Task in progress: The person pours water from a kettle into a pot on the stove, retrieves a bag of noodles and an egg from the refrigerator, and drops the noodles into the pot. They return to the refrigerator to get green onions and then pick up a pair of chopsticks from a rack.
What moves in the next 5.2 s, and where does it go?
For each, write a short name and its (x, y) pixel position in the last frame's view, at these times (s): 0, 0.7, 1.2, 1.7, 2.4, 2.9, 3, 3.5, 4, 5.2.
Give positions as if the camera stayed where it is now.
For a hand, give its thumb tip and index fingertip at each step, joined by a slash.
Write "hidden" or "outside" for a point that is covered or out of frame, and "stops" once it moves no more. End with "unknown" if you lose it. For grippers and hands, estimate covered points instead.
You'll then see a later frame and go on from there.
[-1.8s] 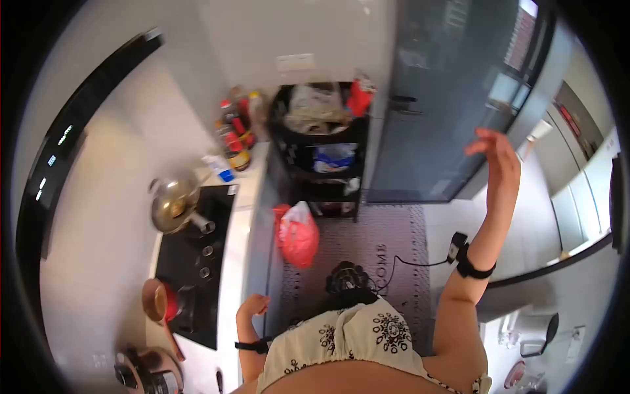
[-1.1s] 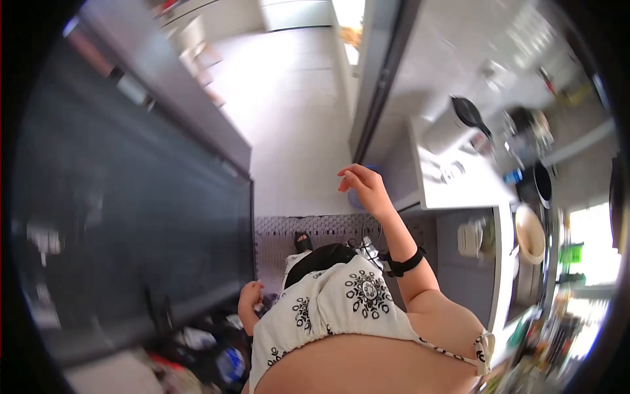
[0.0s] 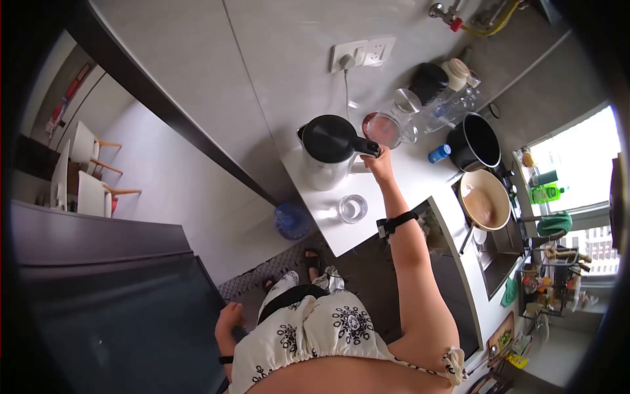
white electric kettle with black lid: (327, 151) (464, 249) outside outside outside outside outside outside outside outside
left hand: (240, 304)/(242, 309) (243, 272)/(242, 275) (314, 285)/(307, 280) (406, 344)/(400, 339) (459, 337)/(454, 334) (454, 333)/(448, 330) (458, 335)/(452, 331) (454, 337)/(448, 333) (452, 337)/(446, 333) (446, 335)/(441, 332)
right hand: (359, 157)/(360, 155) (473, 318)/(485, 309) outside outside outside outside outside outside outside outside

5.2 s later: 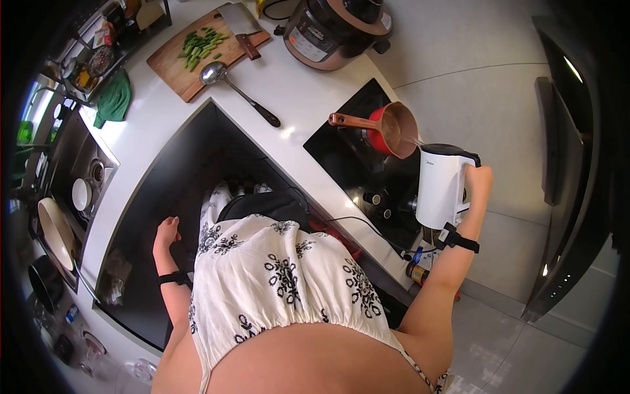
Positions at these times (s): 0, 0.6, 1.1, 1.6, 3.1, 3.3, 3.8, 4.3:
white electric kettle with black lid: (442, 186) (445, 184) (444, 185) (444, 181) (398, 305) (358, 341) outside outside
right hand: (470, 170)/(473, 174) (472, 167)/(476, 170) (469, 162)/(473, 166) (468, 160)/(473, 163) (392, 345)/(403, 348) (341, 379)/(352, 386) outside (215, 391)/(212, 389)

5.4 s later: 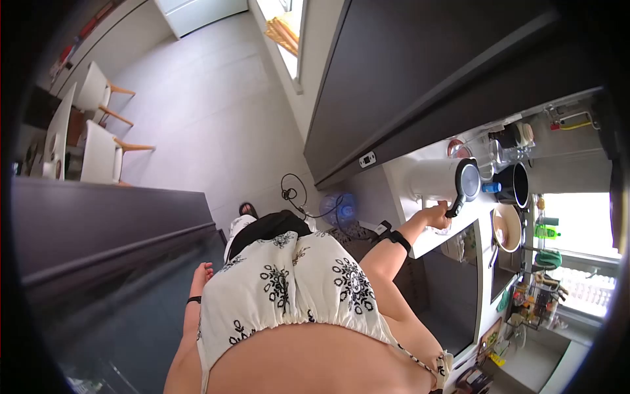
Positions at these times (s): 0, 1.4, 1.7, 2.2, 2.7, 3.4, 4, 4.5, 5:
left refrigerator door: hidden (187, 2) (187, 2) (187, 2) (187, 2) (182, 4) (172, 9) (160, 19) (159, 21)
left hand: (207, 261)/(211, 262) (188, 106)/(191, 112) (184, 70)/(189, 72) (187, 35)/(193, 35) (201, 24)/(208, 28) (203, 26)/(208, 31) (197, 35)/(199, 36) (183, 46)/(185, 49) (181, 50)/(184, 54)
right hand: (443, 202)/(442, 205) (290, 114)/(286, 120) (262, 60)/(264, 66) (250, 18)/(251, 21) outside outside/(226, 0) outside/(217, 1) outside (186, 8)/(185, 7)

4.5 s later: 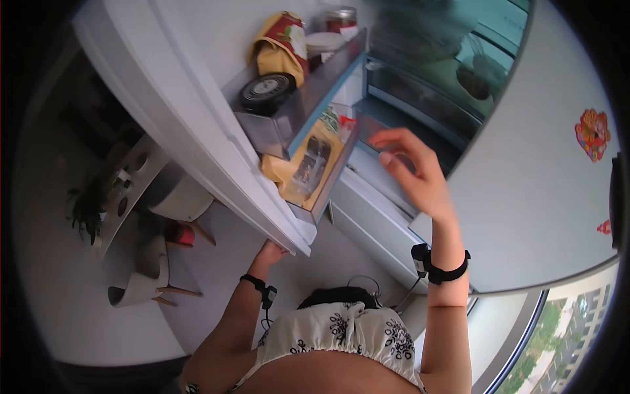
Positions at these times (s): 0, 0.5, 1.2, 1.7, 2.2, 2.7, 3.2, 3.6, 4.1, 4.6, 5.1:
left refrigerator door: (231, 113) (236, 113) (238, 123) (243, 115) (249, 112) (350, 112) (405, 111) (400, 101) (362, 124) (290, 136) (309, 118)
plastic bag of yellow noodles: (330, 121) (330, 121) (348, 131) (346, 134) (413, 171) (493, 272) (486, 290) (481, 288) (489, 282) (472, 273) (461, 267)
left hand: (279, 227)/(287, 229) (271, 230)/(278, 234) (251, 218)/(256, 216) (246, 218)/(245, 214) (263, 227)/(263, 219) (348, 257)/(348, 253) (415, 216)/(416, 217) (386, 214)/(390, 214) (357, 216)/(361, 218) (314, 242)/(323, 243) (315, 242)/(322, 247)
right hand: (385, 158)/(380, 145) (339, 126)/(345, 109) (336, 142)/(344, 118) (346, 138)/(359, 127) (415, 177)/(435, 173) (481, 278)/(505, 276) (473, 295)/(492, 297) (467, 291)/(483, 301) (475, 287)/(491, 287) (459, 278)/(475, 268) (448, 276)/(462, 271)

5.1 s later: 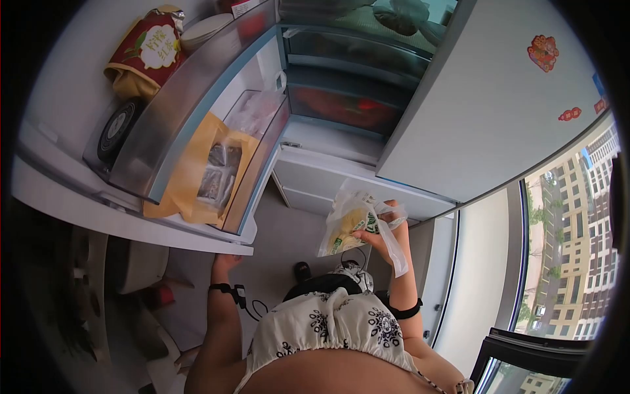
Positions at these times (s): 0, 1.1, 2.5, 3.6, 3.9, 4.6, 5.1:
left refrigerator door: (148, 133) (194, 128) stops
right refrigerator door: (497, 113) (504, 110) (543, 243) (545, 197) stops
plastic bag of yellow noodles: (359, 223) (296, 227) (307, 200) (303, 203) (316, 210) (336, 201) (331, 197)
wide translucent refrigerator drawer: (354, 54) (354, 54) (354, 54) (405, 80) (403, 80) (404, 102) (400, 112)
left hand: (227, 241)/(237, 242) (303, 233)/(300, 215) (322, 214)/(320, 196) (313, 225)/(304, 209) (319, 226)/(309, 210) (337, 205)/(328, 190) (330, 210)/(320, 197)
right hand: (355, 231)/(375, 215) (415, 182)/(398, 178) (426, 281)/(418, 280) (424, 90)/(419, 91) (425, 90)/(420, 93) (433, 119)/(425, 123) (429, 129)/(419, 134)

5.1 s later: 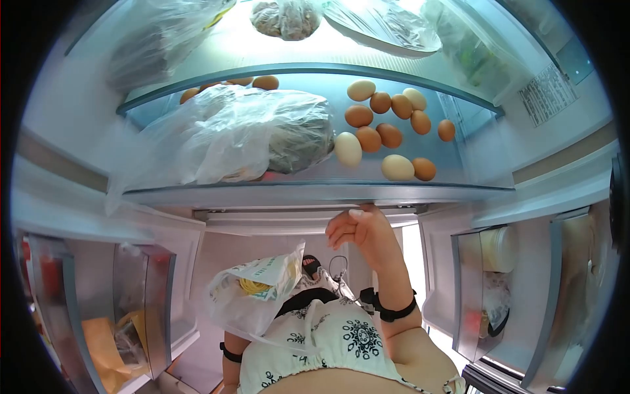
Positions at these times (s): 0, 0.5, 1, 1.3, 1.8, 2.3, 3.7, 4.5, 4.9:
left refrigerator door: (93, 305) (93, 305) (93, 305) (93, 305) (93, 305) (93, 305) (93, 305) (93, 305) (81, 302)
plastic bag of yellow noodles: (256, 291) (259, 290) (251, 300) (252, 294) (276, 295) (289, 281) (265, 201) outside outside
wide translucent refrigerator drawer: (310, 172) (306, 184) (306, 184) (306, 184) (306, 184) (303, 177) (305, 105) stops
brown egg: (423, 169) (423, 169) (423, 169) (417, 172) (422, 180) (586, 246) (489, 364) hidden hidden
left hand: (257, 311)/(245, 293) (253, 291)/(241, 271) (261, 251)/(252, 231) (260, 244)/(248, 221) (267, 266)/(260, 226) (276, 257)/(273, 229) (279, 241)/(269, 211) (162, 391)/(155, 377) (125, 390)/(117, 376)
right hand: (358, 208)/(341, 220) (440, 159)/(443, 156) (439, 174)/(442, 168) (420, 178)/(424, 186) (420, 182)/(425, 186) (544, 262)/(542, 250) (477, 374)/(493, 351) unknown

